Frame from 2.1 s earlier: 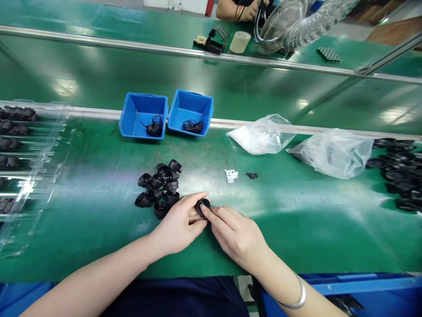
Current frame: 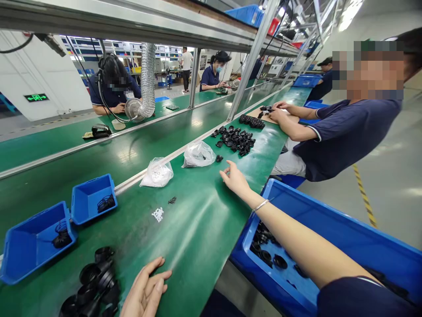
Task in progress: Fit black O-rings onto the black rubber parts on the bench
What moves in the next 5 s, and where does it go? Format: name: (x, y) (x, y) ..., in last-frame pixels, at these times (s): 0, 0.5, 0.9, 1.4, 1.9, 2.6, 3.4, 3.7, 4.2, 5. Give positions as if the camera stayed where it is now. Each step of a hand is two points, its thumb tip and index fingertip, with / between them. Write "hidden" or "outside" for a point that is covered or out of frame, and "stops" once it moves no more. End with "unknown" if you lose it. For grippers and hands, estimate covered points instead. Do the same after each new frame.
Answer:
black rubber cap: (104, 255) (104, 255) (97, 258) (130, 273) (139, 272) (141, 273) (146, 278) (145, 285) (139, 276) (142, 274)
right hand: (221, 173)/(221, 163) (158, 222)/(155, 221) (105, 259)/(101, 255) (136, 287)/(138, 289) (162, 210)/(167, 215) (164, 215)/(164, 218) (166, 211)/(168, 214) (165, 211)/(168, 214) (154, 232)/(156, 236) (146, 277)/(138, 279)

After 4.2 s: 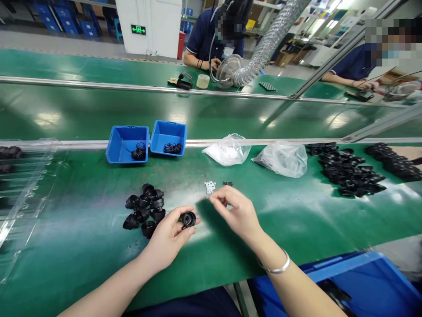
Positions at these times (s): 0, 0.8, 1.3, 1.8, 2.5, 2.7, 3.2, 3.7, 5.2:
black rubber cap: (188, 220) (187, 219) (191, 218) (191, 219) (187, 219) (186, 219) (186, 217) (184, 214) (210, 227)
left hand: (200, 228)/(196, 210) (188, 228)/(195, 209) (198, 224)/(195, 211) (199, 226)/(195, 211) (194, 229)/(195, 213) (194, 230)/(196, 213) (193, 227)/(194, 210) (191, 223)/(192, 207) (199, 241)/(198, 213)
right hand: (213, 197)/(211, 202) (193, 226)/(185, 221) (243, 184)/(239, 187) (236, 184)/(234, 188) (195, 221)/(190, 221) (194, 221)/(191, 221) (195, 224)/(187, 219) (197, 227)/(185, 212) (207, 232)/(203, 219)

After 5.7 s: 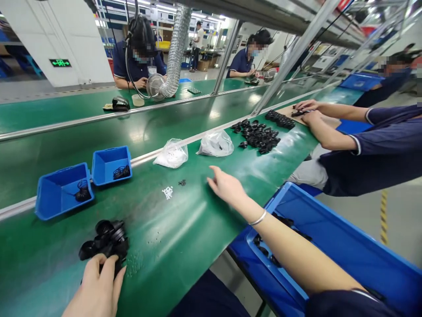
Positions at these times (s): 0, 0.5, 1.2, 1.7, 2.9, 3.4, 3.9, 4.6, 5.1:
black rubber cap: (119, 275) (132, 280) (164, 253) (163, 255) (149, 236) (149, 238) (150, 237) (153, 236) (154, 235)
right hand: (211, 178)/(212, 167) (175, 192)/(175, 197) (174, 188)/(174, 190) (177, 194)/(176, 196) (177, 199)/(178, 203) (155, 237)/(152, 241) (153, 240)/(150, 243) (186, 189)/(186, 190) (177, 196)/(179, 199)

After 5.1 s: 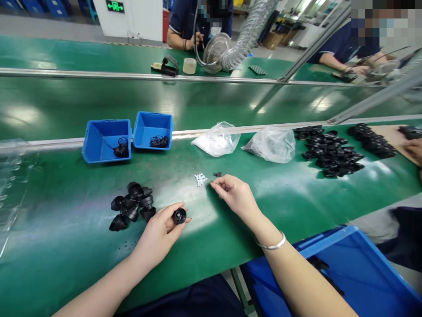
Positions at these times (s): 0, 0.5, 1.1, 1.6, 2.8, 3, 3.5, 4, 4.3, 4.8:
black rubber cap: hidden hidden hidden (146, 214) (149, 200) (151, 203) (181, 242) (173, 230) (179, 228) (176, 220)
left hand: (184, 224)/(185, 206) (181, 225)/(184, 205) (177, 226)/(184, 205) (179, 217)/(189, 209) (153, 219)/(153, 213) (156, 218)/(156, 218) (190, 245)/(188, 232) (191, 231)/(188, 230) (194, 235)/(188, 222) (179, 227)/(183, 208)
right hand: (212, 186)/(212, 189) (182, 216)/(178, 217) (183, 226)/(172, 218) (194, 210)/(183, 199) (275, 173)/(278, 165) (223, 184)/(222, 184) (208, 180)/(208, 185) (208, 182)/(209, 187) (208, 182)/(208, 188) (184, 222)/(179, 220)

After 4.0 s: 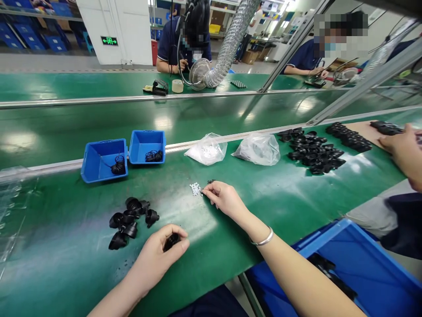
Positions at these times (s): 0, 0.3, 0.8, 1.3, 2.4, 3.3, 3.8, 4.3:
black rubber cap: (172, 241) (177, 239) (174, 231) (175, 231) (178, 229) (175, 228) (173, 226) (170, 226)
left hand: (189, 240)/(187, 240) (192, 244)/(186, 232) (178, 239)/(181, 219) (176, 239)/(183, 219) (183, 235)/(184, 222) (180, 238)/(182, 221) (179, 236)/(180, 219) (177, 235)/(179, 219)
right hand: (203, 190)/(204, 196) (203, 191)/(203, 196) (182, 232)/(178, 232) (183, 236)/(175, 233) (216, 184)/(217, 188) (185, 235)/(175, 230) (187, 236)/(171, 225) (184, 239)/(169, 225)

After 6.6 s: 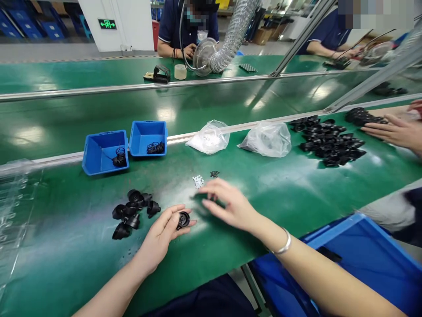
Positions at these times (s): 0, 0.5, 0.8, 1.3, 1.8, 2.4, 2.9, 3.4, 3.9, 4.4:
black rubber cap: (183, 219) (254, 180) hidden hidden hidden hidden hidden hidden hidden hidden
black rubber cap: (153, 209) (153, 209) (152, 205) (165, 217) (171, 224) (174, 226) (174, 226) (176, 227) (178, 225) (180, 226)
left hand: (179, 213)/(186, 207) (180, 228)/(182, 210) (162, 215)/(162, 200) (168, 218)/(168, 205) (181, 227)/(182, 214) (187, 230)/(185, 218) (183, 232)/(184, 217) (175, 234)/(185, 214) (181, 230)/(185, 214) (184, 230)/(187, 216)
right hand: (206, 202)/(198, 189) (246, 183)/(249, 173) (269, 170)/(276, 159) (206, 187)/(207, 192) (207, 190)/(209, 195) (207, 192)/(210, 197) (185, 224)/(181, 227) (181, 232)/(177, 232) (202, 202)/(198, 204) (218, 177)/(218, 182)

